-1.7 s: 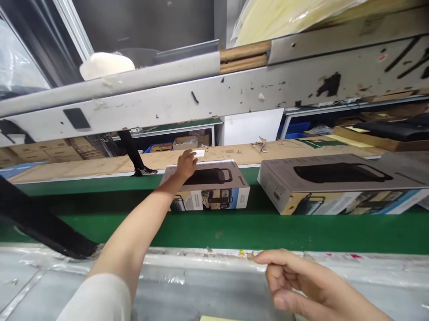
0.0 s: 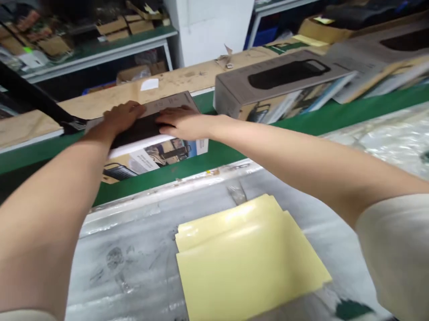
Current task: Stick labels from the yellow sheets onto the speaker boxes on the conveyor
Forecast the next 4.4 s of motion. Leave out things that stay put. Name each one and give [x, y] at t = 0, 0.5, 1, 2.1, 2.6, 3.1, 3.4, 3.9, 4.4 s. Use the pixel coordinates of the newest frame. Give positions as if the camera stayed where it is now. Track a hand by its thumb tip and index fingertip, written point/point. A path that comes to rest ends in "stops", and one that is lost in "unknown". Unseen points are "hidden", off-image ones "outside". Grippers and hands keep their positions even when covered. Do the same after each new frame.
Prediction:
grey printed speaker box: [149, 143] [126, 146] [126, 146] [126, 146] [126, 146] [126, 146] [126, 146] [109, 150] [82, 152]
clear round sticker label: hidden hidden hidden [299, 239] [174, 104] hidden hidden hidden hidden
left hand: [144, 104]/[135, 109] [218, 178]/[213, 170] [259, 275]/[265, 259] [263, 278]/[261, 267] [179, 121]/[162, 112] [174, 121]/[158, 114] [171, 123]/[156, 114] [168, 124]/[170, 123] [207, 154]/[207, 152]
right hand: [162, 132]/[157, 126] [300, 261]/[284, 264] [301, 283]/[283, 288] [316, 239]/[315, 239] [168, 105]/[177, 93] [161, 109]/[165, 109] unknown

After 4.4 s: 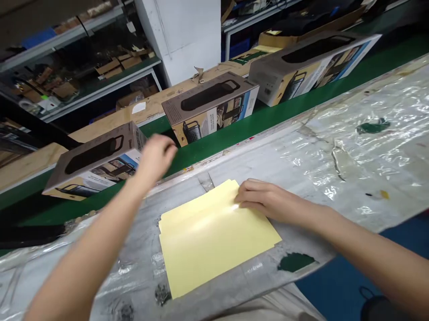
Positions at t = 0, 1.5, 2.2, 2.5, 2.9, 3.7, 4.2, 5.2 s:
clear round sticker label: hidden [230, 193] [202, 114] [195, 119] hidden hidden hidden hidden
left hand: [172, 154]/[175, 153] [233, 231]/[223, 231] [196, 125]/[198, 112] [194, 125]/[195, 113] [193, 125]/[193, 115] [200, 135]/[200, 120] [234, 230]/[238, 223] [236, 238]/[238, 239]
right hand: [240, 201]/[233, 207] [236, 192]/[241, 198] [207, 114]/[203, 112] [200, 115]/[192, 115] [201, 120]/[191, 108] [245, 208]/[242, 214] [263, 236]/[250, 243] [238, 200]/[247, 206]

